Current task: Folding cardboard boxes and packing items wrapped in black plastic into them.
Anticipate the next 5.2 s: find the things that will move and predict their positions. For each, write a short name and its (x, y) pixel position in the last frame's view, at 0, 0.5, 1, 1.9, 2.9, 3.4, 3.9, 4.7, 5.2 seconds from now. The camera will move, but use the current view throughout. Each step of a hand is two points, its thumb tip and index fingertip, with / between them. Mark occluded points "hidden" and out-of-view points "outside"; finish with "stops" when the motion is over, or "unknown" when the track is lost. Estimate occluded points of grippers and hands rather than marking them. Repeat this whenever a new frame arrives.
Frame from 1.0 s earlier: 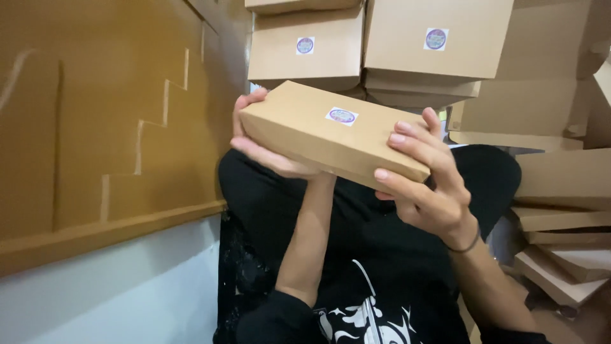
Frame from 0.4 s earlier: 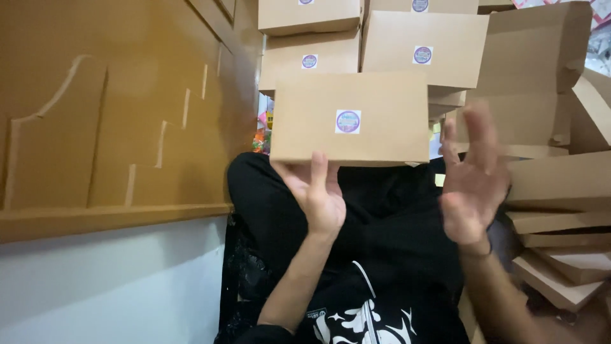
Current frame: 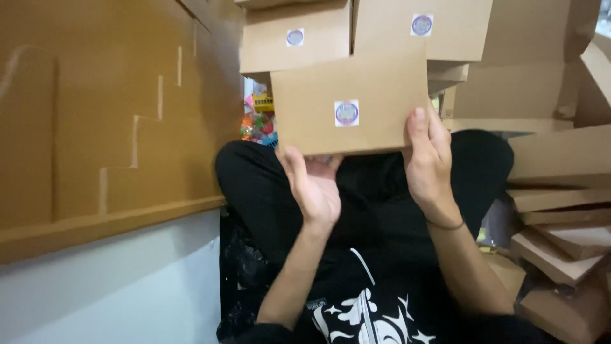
brown cardboard box with round purple sticker: (348, 105) (361, 135) (339, 132) (337, 133) (332, 136) stops
left hand: (283, 155)/(286, 131) (316, 161)/(312, 148) (335, 166)/(323, 148) (351, 153)/(343, 141) (403, 106)/(403, 109) (401, 111)/(403, 112) (408, 121)/(402, 118) (405, 128)/(401, 121) (416, 124)/(404, 115)
right hand: (422, 112)/(412, 83) (415, 143)/(406, 137) (376, 135)/(388, 122) (394, 127)/(403, 128) (408, 128)/(405, 127) (410, 137)/(409, 134) (410, 137)/(411, 133) (408, 136)/(408, 133) (417, 130)/(413, 131)

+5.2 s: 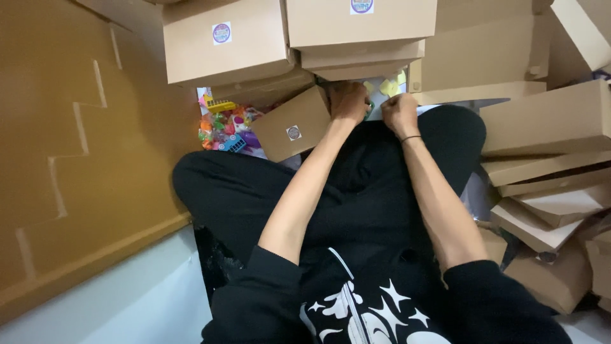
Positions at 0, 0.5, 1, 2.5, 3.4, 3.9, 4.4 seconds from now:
brown cardboard box with round purple sticker: (292, 126) (295, 118) (305, 122) (291, 102) (299, 115) (290, 126) (298, 132)
left hand: (380, 101)/(367, 91) (288, 136)/(283, 133) (290, 146)/(268, 139) (258, 175)/(252, 152) (258, 191)/(255, 167) (267, 195)/(252, 165) (283, 197)/(263, 171)
right hand: (387, 104)/(383, 105) (379, 110)/(381, 98) (324, 134)/(342, 110) (308, 150)/(333, 131) (304, 171)/(344, 131) (358, 137)/(378, 105) (368, 120)/(383, 101)

